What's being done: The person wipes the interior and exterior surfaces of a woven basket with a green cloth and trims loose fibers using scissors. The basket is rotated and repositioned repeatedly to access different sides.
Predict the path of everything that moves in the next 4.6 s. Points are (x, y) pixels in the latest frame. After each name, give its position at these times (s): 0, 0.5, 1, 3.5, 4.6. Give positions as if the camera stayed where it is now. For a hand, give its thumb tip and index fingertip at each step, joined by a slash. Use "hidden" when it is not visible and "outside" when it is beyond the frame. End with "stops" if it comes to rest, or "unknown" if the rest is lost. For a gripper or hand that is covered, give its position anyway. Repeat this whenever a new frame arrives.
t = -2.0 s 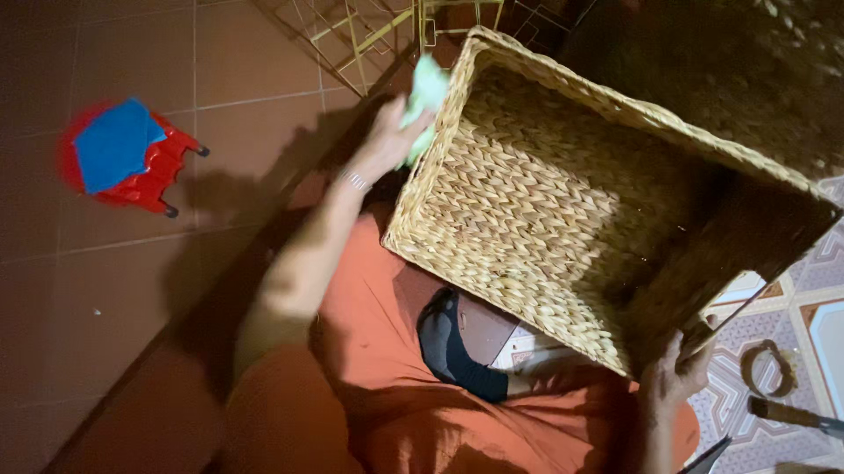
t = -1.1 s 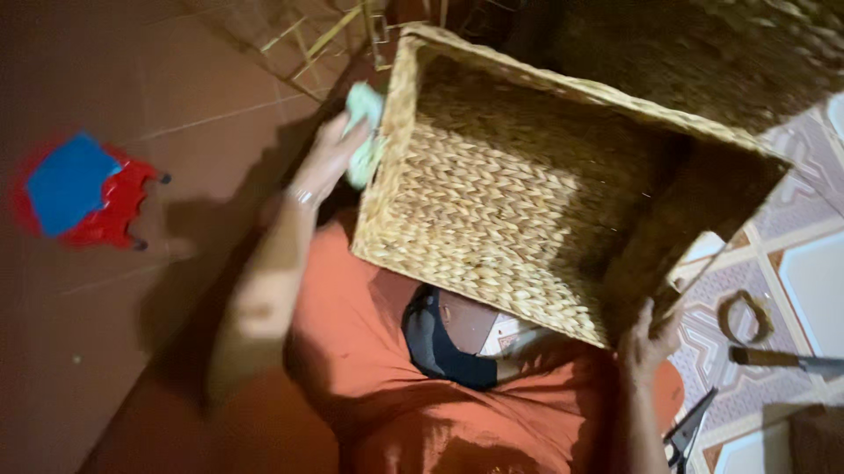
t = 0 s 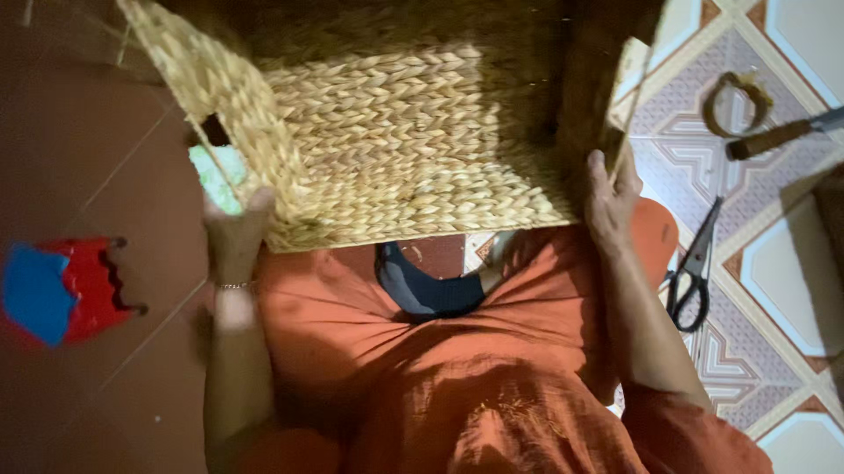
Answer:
green cloth: (219, 175) (212, 159) outside (464, 188) (615, 151)
large woven basket: (409, 112) (454, 124) outside hidden hidden
left hand: (263, 196)/(232, 176) (264, 177)/(212, 144) (704, 7)/outside (476, 185)/(469, 164) outside
right hand: (596, 160)/(608, 137) (656, 188)/(666, 168) outside unknown

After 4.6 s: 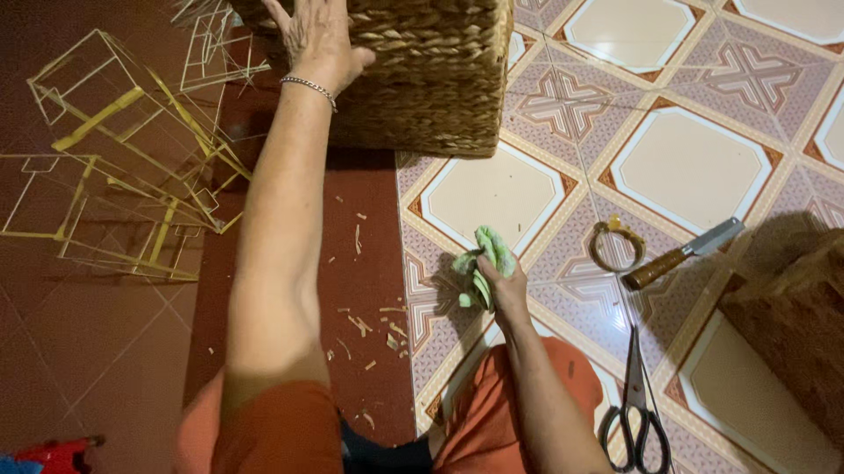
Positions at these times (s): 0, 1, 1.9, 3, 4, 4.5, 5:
green cloth: (485, 263) (495, 267) (496, 247) (334, 381) (382, 350) (320, 444) (429, 288)
smaller woven basket: (389, 33) (389, 183) (401, 267) (397, 262) (399, 276) (389, 287) (390, 300)
left hand: (373, 56)/outside (395, 247)/(384, 227) (373, 236)/(380, 239) (292, 301)/(295, 318) (290, 301)/(296, 320) (282, 308)/(290, 334) (290, 320)/(299, 334)
right hand: (482, 260)/(488, 248) (515, 246)/(499, 235) (491, 273)/(509, 239) (337, 419)/(301, 410) (406, 398)/(371, 354) outside/(296, 473) (430, 306)/(414, 292)

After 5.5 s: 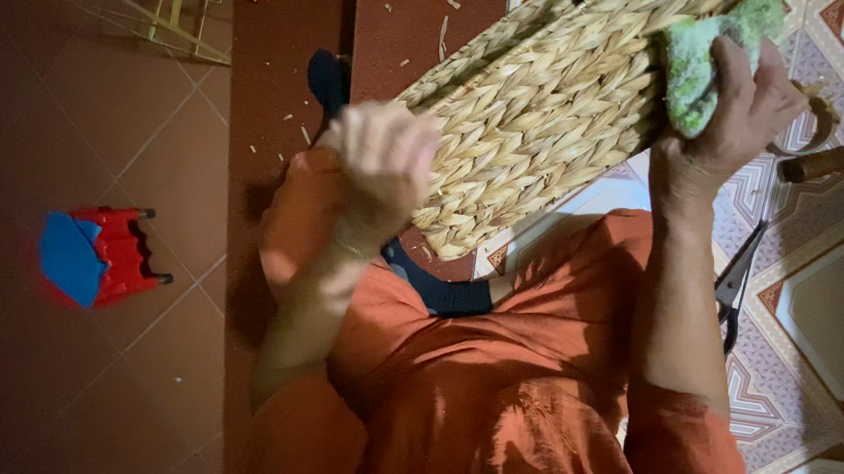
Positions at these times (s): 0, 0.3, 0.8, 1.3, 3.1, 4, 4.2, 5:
green cloth: (705, 59) (703, 61) (703, 57) (705, 41) outside (683, 22) (614, 49) outside
smaller woven basket: (541, 118) (528, 116) (524, 112) (530, 114) (535, 108) (527, 76) (523, 70) (513, 61)
left hand: (444, 137)/(437, 127) (491, 206)/(488, 194) (485, 191)/(482, 186) (379, 131)/(382, 117) (414, 108)/(410, 137) (389, 65)/(383, 107) (380, 61)/(387, 92) (361, 61)/(379, 82)
right hand: (673, 95)/(716, 50) (676, 102)/(718, 46) (681, 97)/(721, 34) (685, 86)/(716, 37) (671, 12)/outside (662, 33)/outside (621, 64)/(625, 32) (673, 8)/outside

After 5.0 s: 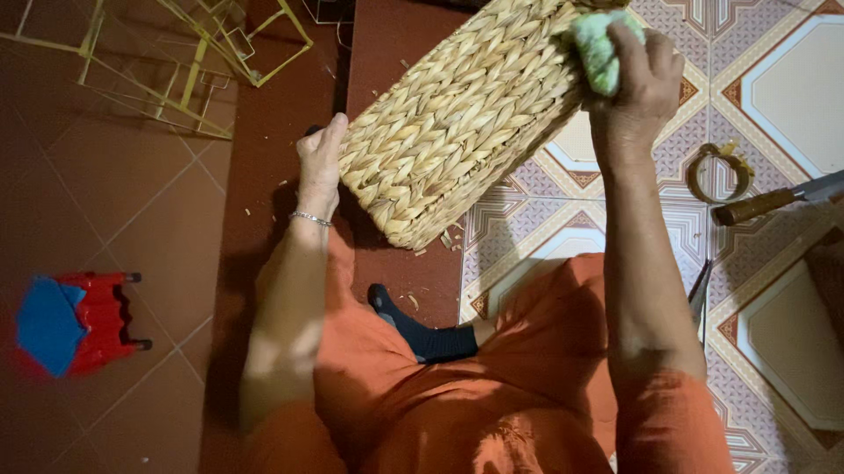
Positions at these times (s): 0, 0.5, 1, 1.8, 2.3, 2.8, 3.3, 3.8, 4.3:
green cloth: (603, 47) (410, 229) (649, 57) (640, 80) (469, 187) (621, 159) (622, 140) (439, 242) (604, 169)
smaller woven basket: (468, 116) (476, 111) (474, 122) (485, 156) (486, 154) (488, 147) (468, 144) (479, 143) (478, 152)
left hand: (341, 119)/(357, 136) (332, 118)/(347, 132) (326, 127)/(345, 133) (327, 122)/(386, 125) (330, 130)/(399, 121) (335, 121)/(394, 113) (303, 141)/(330, 124) (339, 133)/(343, 118) (338, 137)/(350, 122)
right hand: (585, 73)/(606, 39) (404, 249)/(397, 233) (641, 75)/(657, 33) (635, 98)/(659, 52) (467, 221)/(459, 180) (603, 175)/(620, 142) (627, 171)/(640, 123) (442, 258)/(431, 235) (589, 189)/(601, 156)

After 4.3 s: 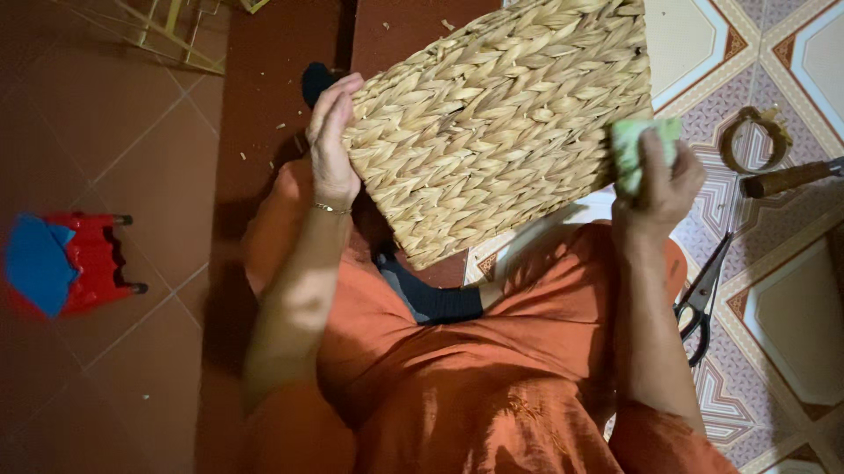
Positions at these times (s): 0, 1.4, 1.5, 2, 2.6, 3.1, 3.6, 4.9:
green cloth: (641, 150) (385, 165) (454, 125) (491, 93) (654, 37) (413, 192) (644, 117) (674, 113)
smaller woven basket: (501, 125) (494, 142) (494, 143) (508, 126) (511, 129) (532, 125) (521, 131) (516, 115)
left hand: (342, 101)/(357, 83) (332, 118)/(347, 102) (346, 118)/(351, 104) (334, 109)/(370, 106) (382, 110)/(398, 112) (379, 106)/(399, 107) (384, 103)/(396, 101) (427, 167)/(391, 138)
right hand: (619, 171)/(640, 136) (414, 189)/(385, 162) (477, 150)/(458, 116) (505, 128)/(496, 85) (641, 46)/(659, 12) (415, 219)/(400, 191) (627, 143)/(652, 103) (647, 148)/(683, 102)

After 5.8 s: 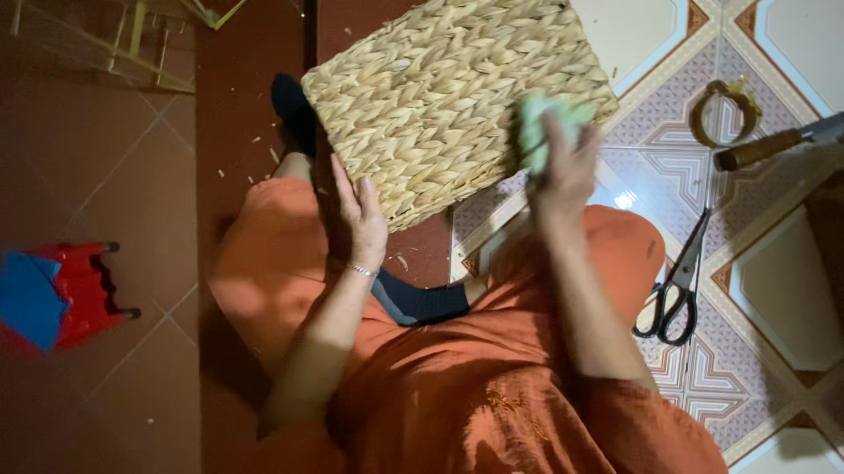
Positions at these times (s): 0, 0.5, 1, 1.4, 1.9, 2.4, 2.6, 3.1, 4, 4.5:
green cloth: (550, 129) (418, 211) (517, 156) (404, 234) (628, 147) (616, 117) (665, 89) (588, 62) (373, 189) (580, 95)
smaller woven basket: (455, 103) (444, 110) (449, 116) (451, 114) (448, 117) (447, 111) (479, 138) (436, 143) (469, 112) (468, 127)
left hand: (364, 180)/(336, 157) (346, 184)/(328, 158) (340, 188)/(330, 161) (348, 188)/(336, 163) (353, 201)/(338, 177) (365, 218)/(362, 206) (360, 227)/(353, 229) (315, 156)/(290, 128) (311, 145)/(327, 132) (320, 140)/(335, 128)
right hand: (543, 171)/(546, 118) (447, 232)/(423, 200) (517, 178)/(513, 141) (433, 256)/(403, 221) (619, 153)/(641, 121) (615, 125)/(627, 82) (659, 106)/(675, 60) (587, 96)/(595, 52) (361, 238)/(348, 210) (578, 107)/(579, 87)

